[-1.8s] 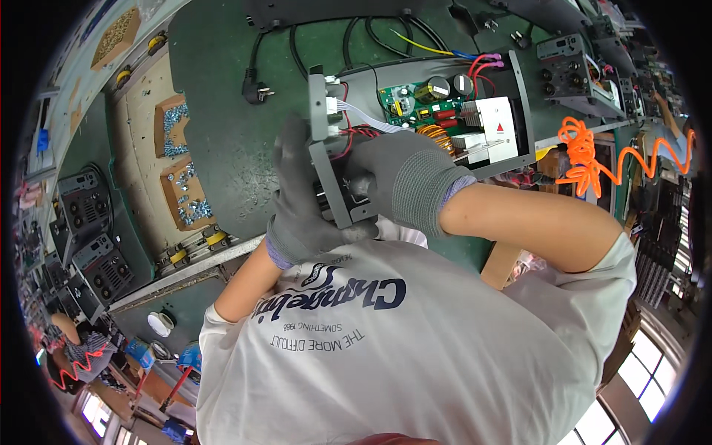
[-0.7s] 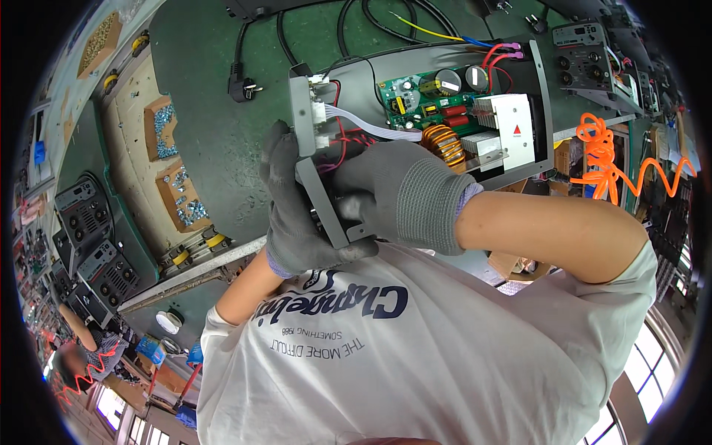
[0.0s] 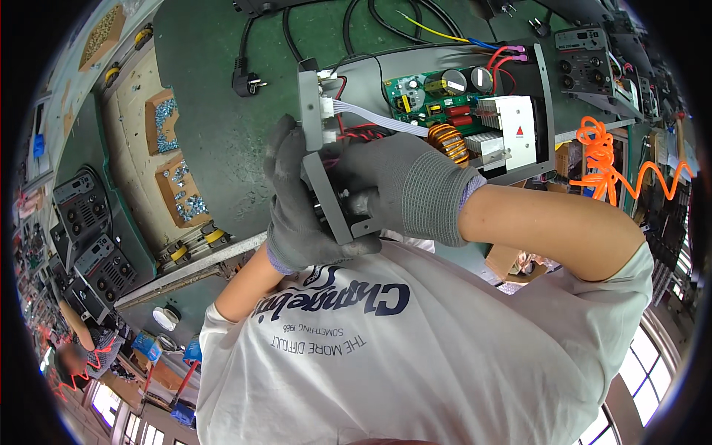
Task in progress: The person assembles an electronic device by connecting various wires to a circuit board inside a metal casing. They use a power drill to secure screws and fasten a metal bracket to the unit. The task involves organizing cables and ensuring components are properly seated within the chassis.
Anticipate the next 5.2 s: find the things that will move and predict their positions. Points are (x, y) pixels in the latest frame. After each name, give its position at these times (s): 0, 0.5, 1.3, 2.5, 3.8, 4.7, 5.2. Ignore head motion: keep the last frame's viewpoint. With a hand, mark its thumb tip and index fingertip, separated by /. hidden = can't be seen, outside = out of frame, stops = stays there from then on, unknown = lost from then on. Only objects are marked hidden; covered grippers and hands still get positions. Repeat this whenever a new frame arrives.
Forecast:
red and grey power drill: (539, 176) (539, 176) (539, 176) (506, 166) (618, 228) (636, 247) (629, 230)
long silver metal bracket: (478, 162) (476, 163) (475, 167) (509, 207) (509, 207) (476, 165) (467, 159)
left hand: (381, 244)/(298, 134) (386, 245)/(303, 133) (178, 122)/(174, 115) (123, 144)/(126, 143) (441, 144)/(444, 180) (452, 170)/(414, 158) (446, 157)/(410, 160)
right hand: (354, 198)/(342, 179) (355, 191)/(354, 178) (355, 186)/(343, 168) (502, 172)/(517, 178) (672, 321)/(680, 297) unknown

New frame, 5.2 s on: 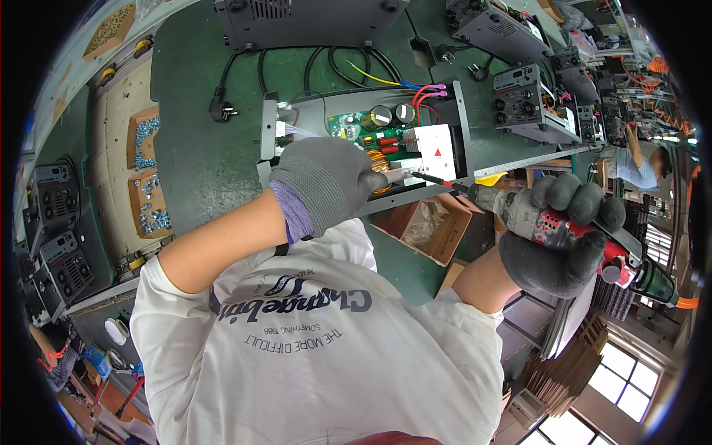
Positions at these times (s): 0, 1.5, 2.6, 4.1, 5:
red and grey power drill: (556, 226) (554, 207) (569, 207) (570, 234) (561, 208)
long silver metal bracket: (392, 176) (391, 173) (362, 185) stops
left hand: (376, 178)/(347, 182) (375, 145)/(375, 142) (372, 110)/(390, 120) (379, 118)/(384, 113) (379, 113)/(385, 121)
right hand: (594, 253)/(613, 212) (534, 211)/(563, 156) (628, 238)/(651, 195) (613, 247)/(625, 216) (553, 197)/(585, 162)

